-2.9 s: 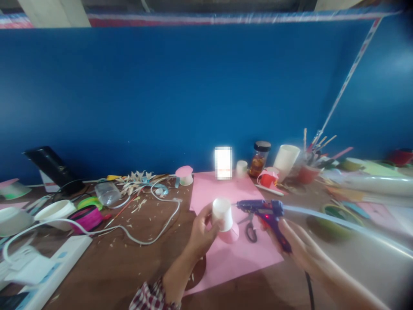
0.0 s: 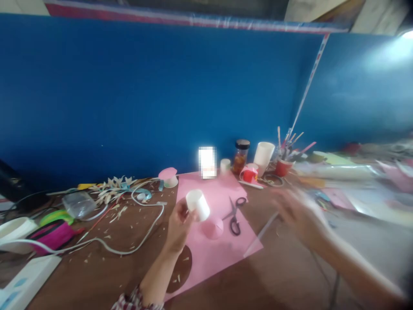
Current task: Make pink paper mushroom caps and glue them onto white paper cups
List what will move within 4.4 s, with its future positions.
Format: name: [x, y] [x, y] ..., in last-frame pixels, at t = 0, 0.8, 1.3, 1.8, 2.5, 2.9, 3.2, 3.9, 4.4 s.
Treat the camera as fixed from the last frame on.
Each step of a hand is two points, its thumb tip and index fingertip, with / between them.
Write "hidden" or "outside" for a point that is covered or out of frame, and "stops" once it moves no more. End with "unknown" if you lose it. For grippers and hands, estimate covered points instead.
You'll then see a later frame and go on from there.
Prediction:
white paper cup: [198, 205] [186, 203] [181, 203] [189, 206] [194, 210] [201, 222] stops
pink paper mushroom cap: [212, 227] [214, 230] [220, 255] [230, 294] outside [222, 180] [203, 199] [200, 205] [200, 204]
left hand: [196, 209]/[191, 197] [184, 204]/[181, 192] [175, 201]/[179, 197] [182, 204]/[185, 202] [185, 206]/[191, 201] [192, 212]/[203, 209] [197, 214]/[198, 199] [199, 215]/[193, 195] [199, 215]/[194, 196]
right hand: [274, 201]/[270, 192] [212, 231]/[211, 221] unknown

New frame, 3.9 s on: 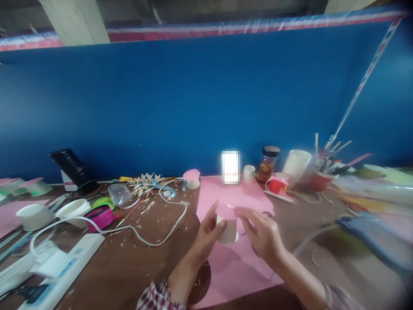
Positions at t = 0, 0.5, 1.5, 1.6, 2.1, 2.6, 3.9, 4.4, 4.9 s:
right hand: [244, 217]/[235, 213] [244, 218]/[234, 213] [244, 219]/[233, 217] [244, 219]/[234, 216] [246, 222]/[234, 213] [254, 215]/[250, 199] [240, 232]/[224, 210] [240, 231]/[225, 207] [241, 234]/[227, 209]

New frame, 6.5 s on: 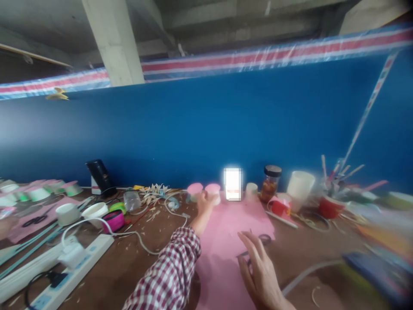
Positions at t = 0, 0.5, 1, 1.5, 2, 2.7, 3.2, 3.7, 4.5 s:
right hand: [243, 256]/[240, 235] [241, 259]/[237, 237] [239, 259]/[235, 238] stops

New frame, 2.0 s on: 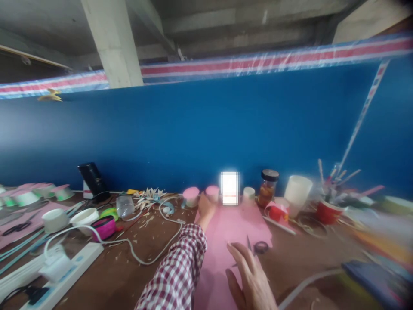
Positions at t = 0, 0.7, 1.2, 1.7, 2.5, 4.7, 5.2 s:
left hand: [211, 196]/[207, 193] [216, 199]/[204, 193] [219, 195]/[213, 185] [216, 195]/[216, 188] [213, 203]/[208, 197] [213, 243]/[209, 255] [213, 242]/[208, 255]

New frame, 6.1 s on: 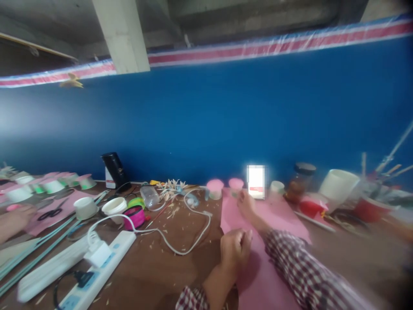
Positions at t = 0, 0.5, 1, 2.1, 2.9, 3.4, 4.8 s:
short white paper cup: [215, 194] [215, 194] [214, 194] [251, 216] [268, 239] [264, 252] [258, 235]
pink paper mushroom cap: [215, 185] [215, 185] [214, 185] [243, 219] [254, 234] [262, 235] [285, 217]
left hand: [249, 231]/[251, 244] [244, 228]/[249, 241] [228, 219]/[236, 228] [245, 225]/[234, 211] [263, 245]/[253, 222] [272, 263]/[251, 217] [264, 246]/[255, 224]
right hand: [236, 196]/[237, 192] [226, 200]/[226, 196] [214, 188]/[216, 184] [250, 225]/[249, 211] [266, 243]/[270, 220] [281, 243]/[265, 232] [300, 226]/[294, 213]

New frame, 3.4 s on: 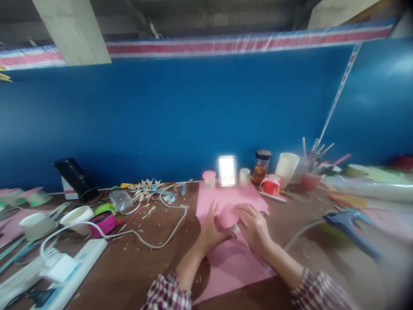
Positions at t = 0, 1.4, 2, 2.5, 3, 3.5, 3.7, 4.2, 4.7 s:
blue hot glue gun: [347, 223] [347, 223] [347, 223] [352, 223] [317, 222] [274, 221] stops
short white paper cup: [231, 229] [226, 216] [225, 215] [226, 217] [228, 218] stops
pink paper mushroom cap: [229, 215] [249, 197] [240, 201] stops
left hand: [235, 236]/[220, 202] [229, 224]/[223, 207] [229, 221]/[222, 204] [231, 222]/[223, 206] [231, 227]/[225, 209] stops
right hand: [242, 218]/[229, 211] [258, 202]/[254, 193] [284, 233]/[278, 227] [353, 232]/[355, 227] unknown

